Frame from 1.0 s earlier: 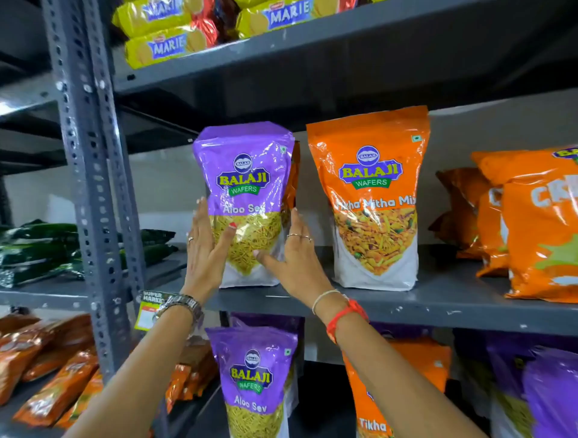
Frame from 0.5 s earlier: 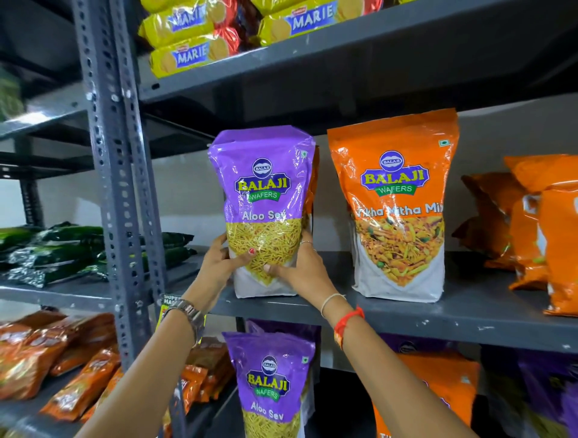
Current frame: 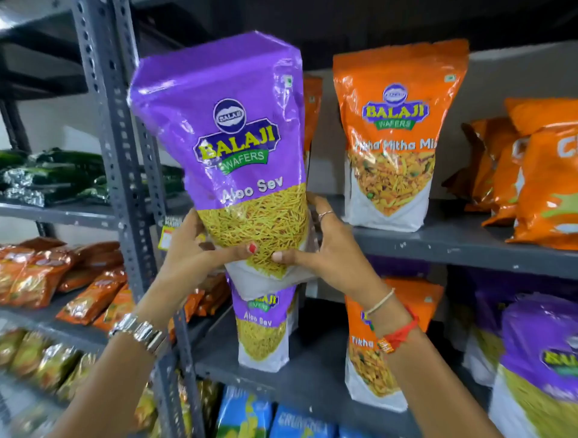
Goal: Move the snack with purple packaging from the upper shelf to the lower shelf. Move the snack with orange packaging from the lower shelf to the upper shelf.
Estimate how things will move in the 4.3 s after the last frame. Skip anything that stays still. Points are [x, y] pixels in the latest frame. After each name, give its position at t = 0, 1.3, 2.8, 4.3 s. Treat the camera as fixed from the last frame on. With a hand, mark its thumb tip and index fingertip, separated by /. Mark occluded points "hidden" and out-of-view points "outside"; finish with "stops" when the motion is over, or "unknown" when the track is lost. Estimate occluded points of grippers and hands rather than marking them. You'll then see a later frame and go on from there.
purple Balaji Aloo Sev pouch: [239, 167] [303, 318] [301, 327] [301, 327]
orange Balaji Tikha Mitha Mix pouch: [379, 345] [379, 345] [361, 328] [266, 140]
left hand: [253, 256]/[232, 210] [316, 367]/[283, 360] [354, 379]/[332, 347] [254, 174]/[245, 164]
right hand: [272, 254]/[295, 196] [326, 376]/[333, 352] [377, 391]/[397, 365] [267, 179]/[291, 164]

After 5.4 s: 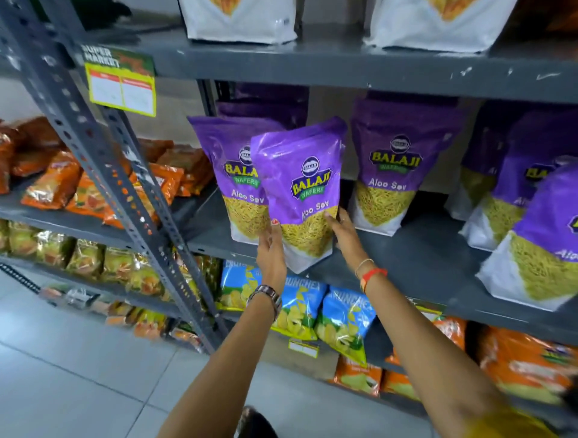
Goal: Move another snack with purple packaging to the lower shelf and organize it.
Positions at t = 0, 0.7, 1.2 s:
purple Balaji Aloo Sev pouch: [303, 194] [390, 189] [391, 200]
left hand: [277, 225]/[276, 221] [347, 199]/[352, 213] [351, 210]/[355, 216]
right hand: [320, 213]/[326, 208] [393, 222]/[403, 223] [396, 231]/[408, 230]

